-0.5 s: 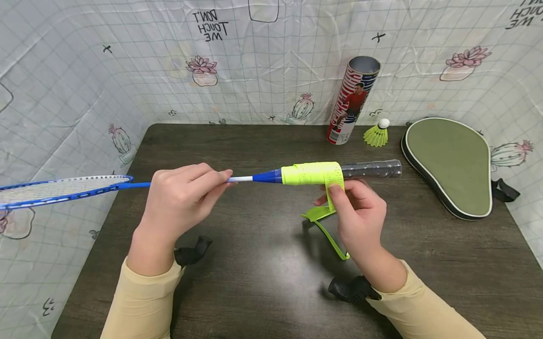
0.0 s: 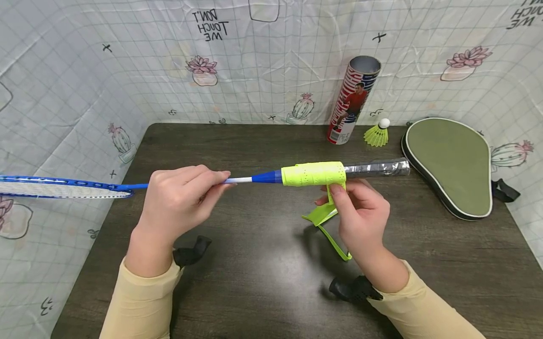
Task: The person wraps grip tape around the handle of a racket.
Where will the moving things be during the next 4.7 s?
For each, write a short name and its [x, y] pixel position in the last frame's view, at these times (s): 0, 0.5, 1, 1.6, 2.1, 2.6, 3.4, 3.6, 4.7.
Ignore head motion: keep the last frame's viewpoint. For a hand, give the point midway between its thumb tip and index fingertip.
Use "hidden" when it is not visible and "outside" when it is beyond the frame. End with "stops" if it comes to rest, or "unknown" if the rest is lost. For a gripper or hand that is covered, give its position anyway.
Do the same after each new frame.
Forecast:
blue and white badminton racket: [239, 180] [240, 177] [240, 178] [239, 172] [236, 176] [235, 178] [234, 179] [236, 179] [228, 176]

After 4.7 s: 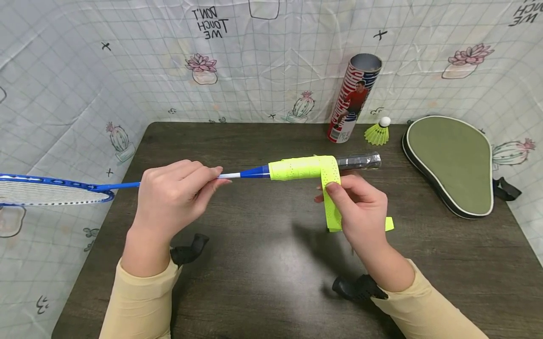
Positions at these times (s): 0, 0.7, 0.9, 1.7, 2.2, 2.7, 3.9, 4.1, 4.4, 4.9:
right hand: [333, 186] [337, 186] [339, 186] [342, 186] stops

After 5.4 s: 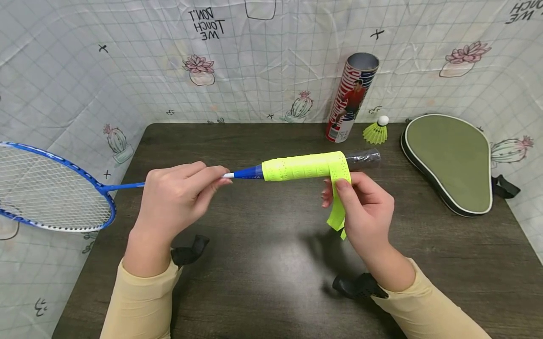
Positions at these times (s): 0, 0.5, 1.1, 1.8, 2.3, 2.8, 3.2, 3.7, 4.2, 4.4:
blue and white badminton racket: [227, 175] [221, 178] [224, 174] [236, 161] [235, 165] [231, 168] [239, 170] [241, 171] [237, 172] [233, 167]
neon yellow grip tape: [314, 169] [309, 173] [315, 169] [340, 164] [343, 161] [336, 163] [343, 161] [344, 163] [344, 164] [341, 160]
left hand: [238, 177] [234, 180] [234, 172] [201, 162] [202, 169] [197, 174] [206, 175] [206, 172] [201, 173] [196, 168]
right hand: [341, 183] [335, 183] [343, 179] [368, 172] [375, 174] [367, 176] [376, 174] stops

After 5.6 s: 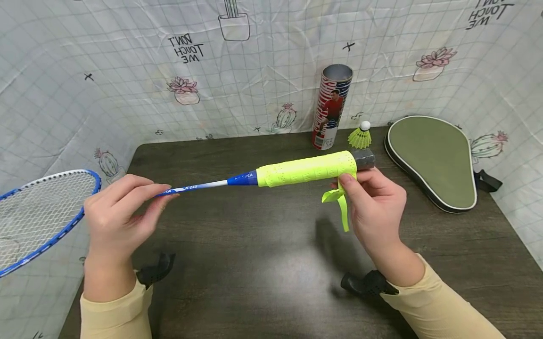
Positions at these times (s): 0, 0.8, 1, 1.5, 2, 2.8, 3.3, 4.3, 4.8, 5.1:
left hand: [180, 191] [183, 192] [180, 190] [181, 196] [179, 193] [188, 193] [191, 195] [187, 201] [183, 193] [188, 195]

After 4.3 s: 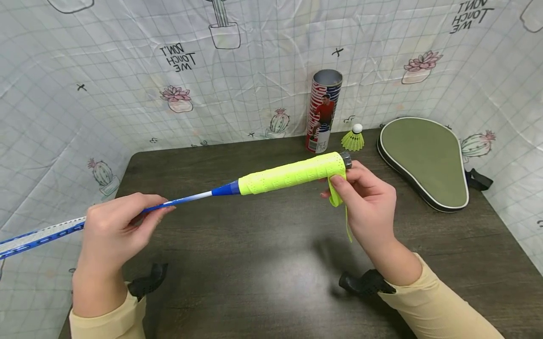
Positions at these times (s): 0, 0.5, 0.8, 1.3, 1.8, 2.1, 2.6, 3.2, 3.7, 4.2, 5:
blue and white badminton racket: [195, 197] [194, 190] [196, 192] [190, 192] [193, 197] [191, 196] [196, 200] [192, 197] [186, 194] [187, 198] [180, 200]
neon yellow grip tape: [297, 173] [295, 169] [296, 170] [292, 170] [294, 175] [292, 172] [294, 176] [292, 175] [287, 174] [289, 178] [281, 180]
right hand: [339, 181] [337, 179] [340, 182] [335, 182] [339, 182] [339, 183] [339, 183] [338, 182] [334, 186] [339, 188] [332, 190]

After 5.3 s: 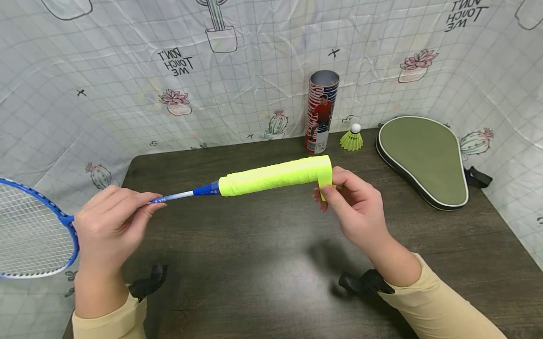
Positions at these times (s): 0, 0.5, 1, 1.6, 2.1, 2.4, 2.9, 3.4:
blue and white badminton racket: [176, 196] [180, 202] [176, 203] [176, 204] [181, 206] [182, 204] [183, 205] [184, 209]
neon yellow grip tape: [277, 175] [278, 181] [276, 180] [276, 182] [278, 182] [277, 181] [278, 180] [280, 187]
left hand: [171, 200] [175, 206] [171, 209] [174, 209] [178, 211] [180, 211] [180, 212] [181, 218]

